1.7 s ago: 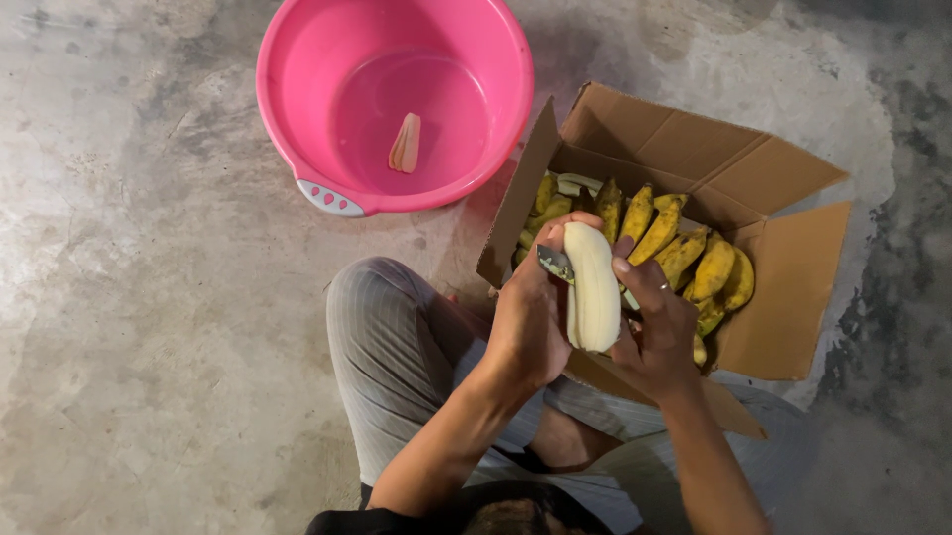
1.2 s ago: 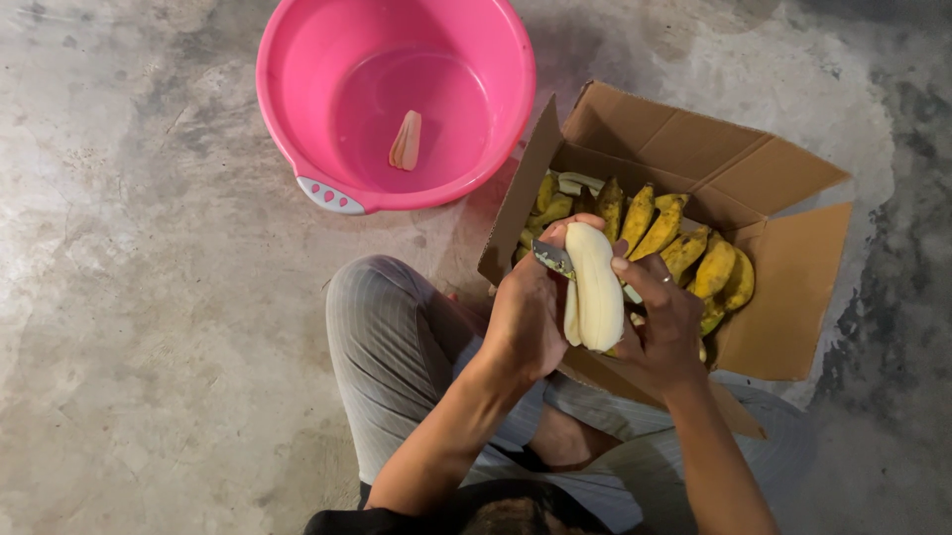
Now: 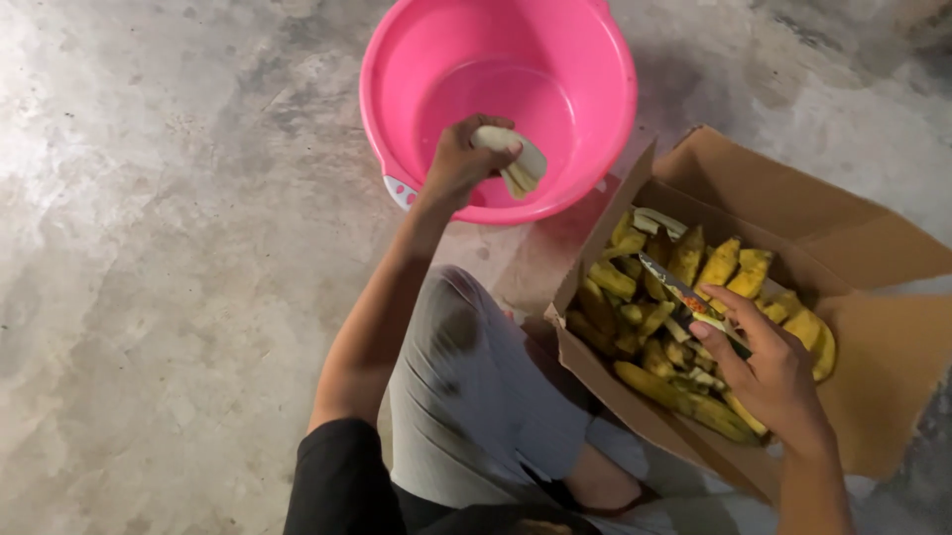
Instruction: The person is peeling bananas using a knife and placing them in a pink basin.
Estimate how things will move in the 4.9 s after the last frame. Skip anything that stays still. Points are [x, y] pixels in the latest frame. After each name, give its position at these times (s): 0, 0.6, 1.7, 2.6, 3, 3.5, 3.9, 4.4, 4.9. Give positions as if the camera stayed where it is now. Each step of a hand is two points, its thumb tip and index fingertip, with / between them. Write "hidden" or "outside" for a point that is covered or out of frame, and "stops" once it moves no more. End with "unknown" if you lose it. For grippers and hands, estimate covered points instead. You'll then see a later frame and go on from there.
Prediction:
knife with green and yellow handle: [696, 305] [723, 307] [737, 334] [778, 362] [767, 358] [743, 352] [720, 349] [737, 354] [736, 370]
peeled sliced banana: [513, 158] [468, 143] [446, 140] stops
small banana: hidden hidden [598, 276] [689, 273] [719, 312] [692, 332] [682, 311] [693, 318] [694, 329]
left hand: [516, 146]/[509, 128] [482, 127]/[460, 85] [585, 310]/[588, 307] [684, 249]/[695, 260] [712, 344]/[729, 290] [693, 358]/[708, 313] [673, 332]/[697, 285] [689, 342]/[707, 298] [691, 361]/[719, 311]
right hand: [696, 329]/[707, 288] [720, 323]/[723, 300] [719, 351]/[755, 323] [782, 361]/[773, 322] [796, 375]/[812, 319] [752, 371]/[761, 327] [729, 371]/[734, 326] [749, 372]/[744, 320] [766, 374]/[736, 326]

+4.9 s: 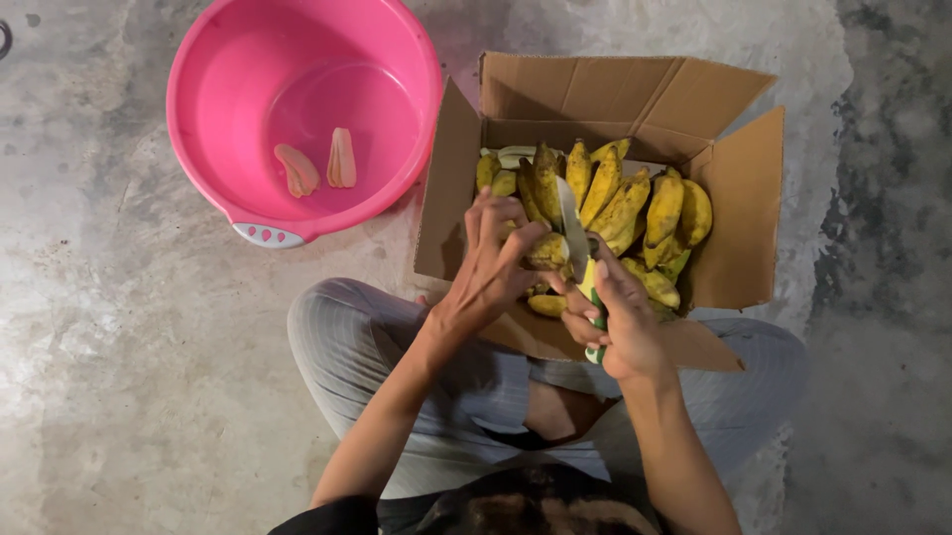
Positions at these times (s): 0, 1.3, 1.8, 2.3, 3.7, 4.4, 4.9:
knife with green and yellow handle: [585, 270] [601, 233] [595, 249] [527, 242] [540, 253] [554, 129] [526, 209]
small banana: [538, 248] [424, 200] [448, 206] [463, 219] [468, 237] [440, 251] [461, 233]
banana peel strip: hidden [535, 209] [506, 204] [537, 210] [536, 234] [522, 128] [491, 160]
left hand: [555, 277]/[545, 224] [372, 219]/[401, 175] [408, 235]/[417, 185] [438, 244]/[445, 198] [415, 198]/[480, 183] [447, 246]/[461, 198] [429, 201]/[455, 194]
right hand: [605, 263]/[575, 230] [623, 225]/[604, 242] [608, 246]/[603, 213] [537, 245]/[522, 212] [554, 257]/[549, 278] [562, 129]/[556, 141] [514, 200]/[512, 154]

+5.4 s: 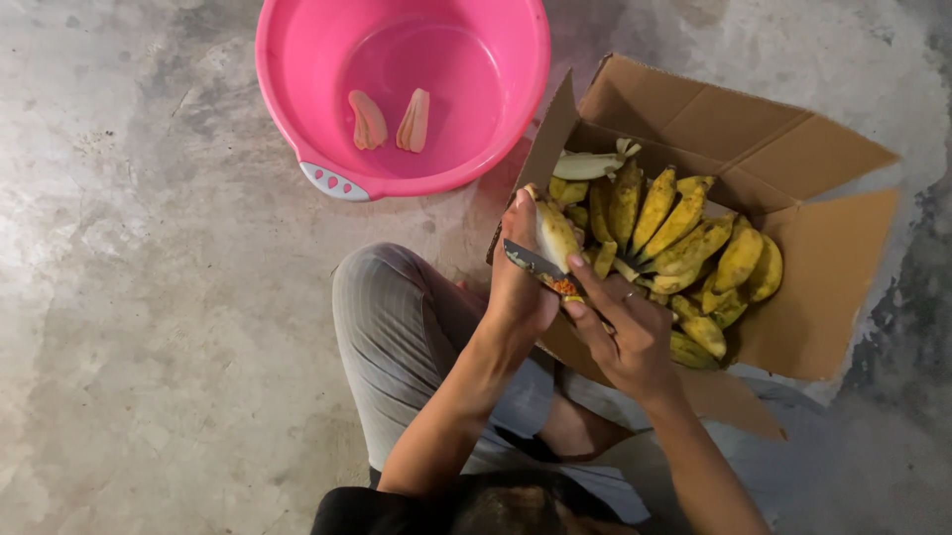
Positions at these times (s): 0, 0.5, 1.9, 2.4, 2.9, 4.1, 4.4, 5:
knife with green and yellow handle: [562, 285] [619, 269] [566, 325] [568, 321] [578, 301] [564, 331] [570, 328] [575, 318]
small banana: [553, 235] [548, 238] [539, 255] [551, 274] [555, 283] [536, 250] [544, 261] [563, 280]
banana peel strip: hidden [580, 238] [580, 147] stops
left hand: [519, 191]/[555, 192] [518, 194]/[540, 164] [517, 215]/[543, 201] [525, 230]/[556, 215] [526, 235]/[563, 223] [503, 209]/[530, 181] [510, 219]/[537, 192] [532, 235]/[562, 213]
right hand: [571, 299]/[575, 257] [630, 289]/[619, 261] [574, 347]/[592, 286] [572, 340]/[584, 285] [578, 312]/[594, 264] [574, 353]/[585, 292] [579, 346]/[593, 290] [584, 327]/[598, 276]

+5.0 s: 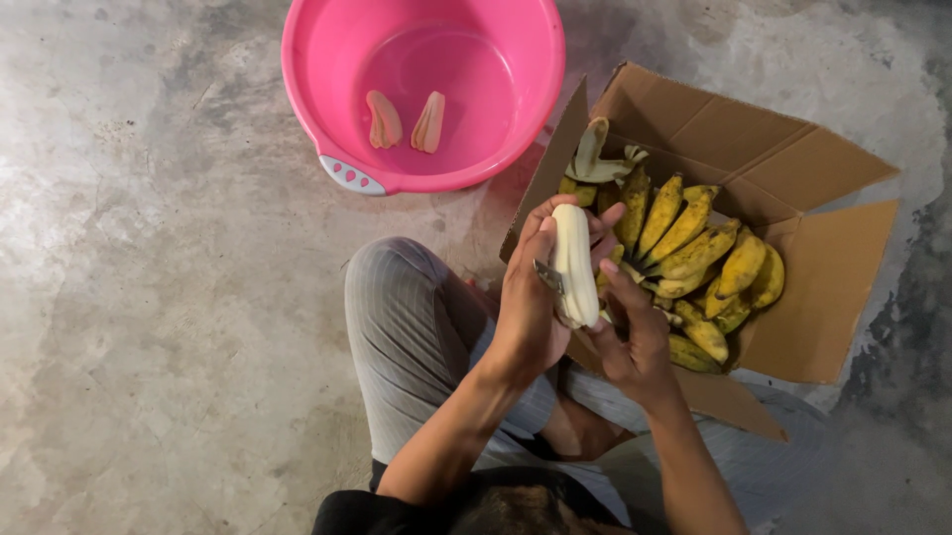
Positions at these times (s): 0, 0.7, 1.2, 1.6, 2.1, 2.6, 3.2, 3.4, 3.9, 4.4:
knife with green and yellow handle: [583, 305] [596, 270] [590, 314] [580, 313] [589, 305] [580, 308] [580, 301] [582, 294] [586, 274] [584, 253]
small banana: [574, 265] [578, 271] [550, 231] [554, 235] [564, 241] [565, 249] [569, 254] stops
left hand: [547, 221]/[575, 201] [553, 223]/[581, 205] [512, 192]/[539, 159] [515, 196]/[545, 163] [524, 202]/[551, 175] [533, 207]/[561, 179] [541, 209]/[565, 183] [541, 210]/[565, 183] [547, 215]/[571, 193] [539, 212]/[567, 193]
right hand: [592, 315]/[607, 264] [601, 280]/[613, 229] [602, 317]/[599, 259] [592, 332]/[607, 270] [600, 321]/[608, 260] [594, 318]/[599, 262] [589, 308]/[599, 257] [591, 300]/[602, 251] [601, 286]/[607, 230] [617, 276]/[603, 226]

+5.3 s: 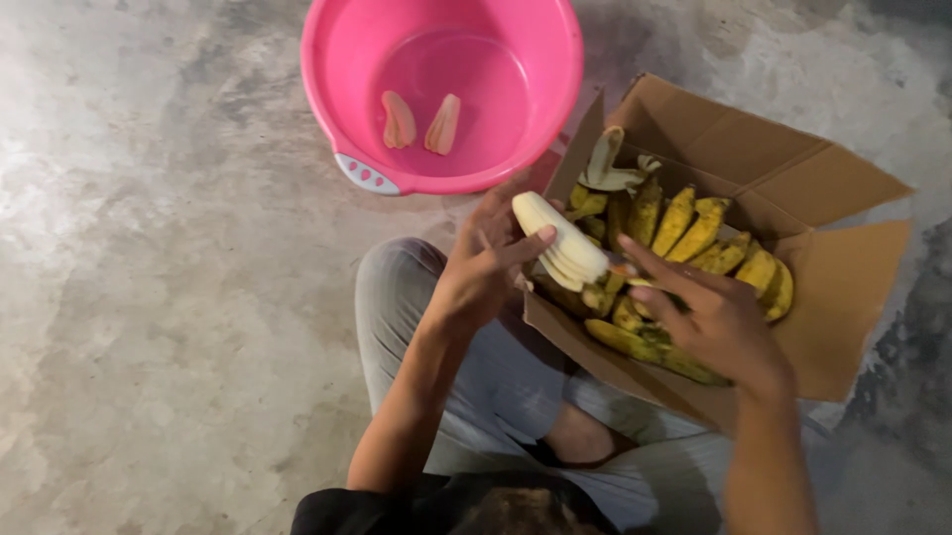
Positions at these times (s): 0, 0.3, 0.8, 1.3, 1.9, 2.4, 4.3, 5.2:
knife with green and yellow handle: [631, 278] [683, 270] [682, 265] [696, 280] [717, 305] [787, 300] [715, 329] [725, 353]
small banana: [559, 241] [495, 189] [432, 84] [426, 54] [408, 69] stops
large bunch of yellow bananas: [684, 233] [684, 233] [684, 233] [684, 233] [684, 233] [670, 234] hidden [875, 302]
left hand: [549, 232]/[533, 169] [494, 184]/[471, 138] [439, 83]/[432, 54] [430, 47]/[428, 42] [400, 32]/[386, 1] [637, 242]/[632, 194] unknown
right hand: [638, 296]/[630, 237] [693, 301]/[687, 263] [692, 288]/[692, 258] [704, 288]/[705, 270] [723, 317]/[727, 299] [755, 302]/[781, 308] [704, 351]/[729, 322] [730, 368]/[739, 347]

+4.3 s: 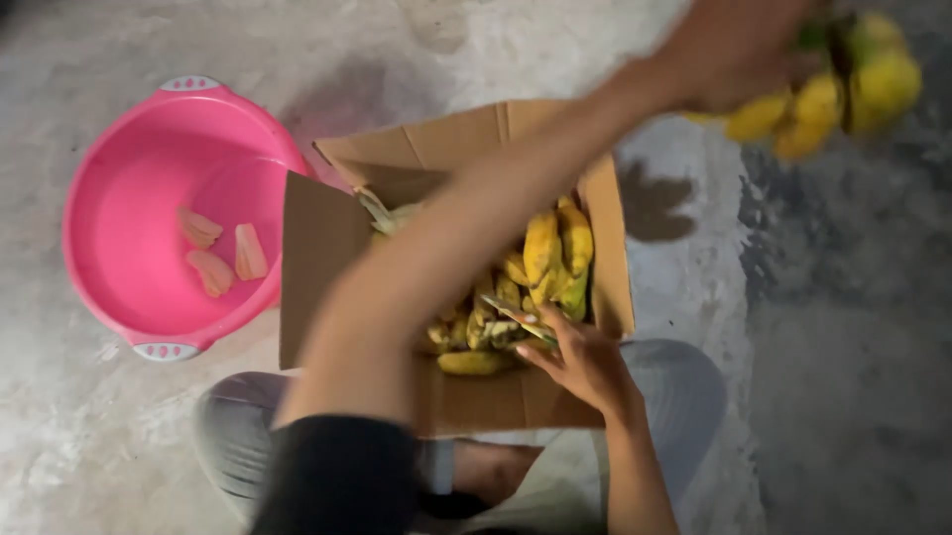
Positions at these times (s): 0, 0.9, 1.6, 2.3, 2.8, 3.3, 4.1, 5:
knife with green and yellow handle: [527, 322] [565, 330] [560, 315] [555, 306] [466, 310] [490, 255] [498, 254] [467, 321]
small bunch of yellow bananas: [479, 315] [479, 315] [498, 315] [486, 323] [445, 326] [432, 328] stops
yellow banana: hidden hidden hidden hidden hidden [465, 287] [468, 285] [422, 278]
right hand: [522, 351]/[541, 306] [569, 345]/[582, 314] [552, 339]/[563, 322] [525, 322]/[539, 291] [458, 351]/[479, 322] [460, 307]/[472, 286] [469, 304]/[475, 277] [475, 337]/[485, 329]

